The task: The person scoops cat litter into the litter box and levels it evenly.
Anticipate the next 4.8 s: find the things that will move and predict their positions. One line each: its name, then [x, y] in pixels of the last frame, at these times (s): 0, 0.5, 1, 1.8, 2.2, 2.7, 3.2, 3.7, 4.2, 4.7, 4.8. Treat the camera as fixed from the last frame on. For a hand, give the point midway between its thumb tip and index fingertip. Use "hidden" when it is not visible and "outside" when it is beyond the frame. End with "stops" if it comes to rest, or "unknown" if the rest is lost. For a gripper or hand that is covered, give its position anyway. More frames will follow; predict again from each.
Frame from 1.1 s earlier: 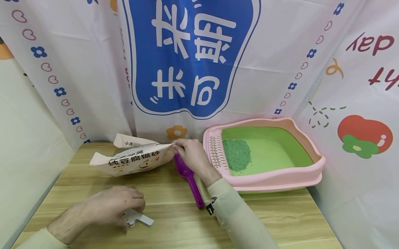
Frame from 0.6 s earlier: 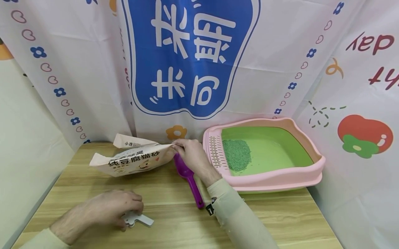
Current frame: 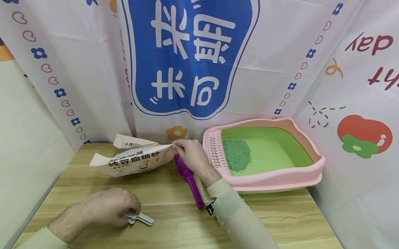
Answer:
white sealing clip: [140, 218] [141, 213] [147, 201] [150, 181] [151, 170] [144, 159] [141, 154] [140, 152] [139, 152] stops
left hand: [126, 218] [131, 213] [139, 200] [144, 180] [141, 171] [133, 161] [124, 156] [124, 157] [123, 158] [125, 160] [126, 159]

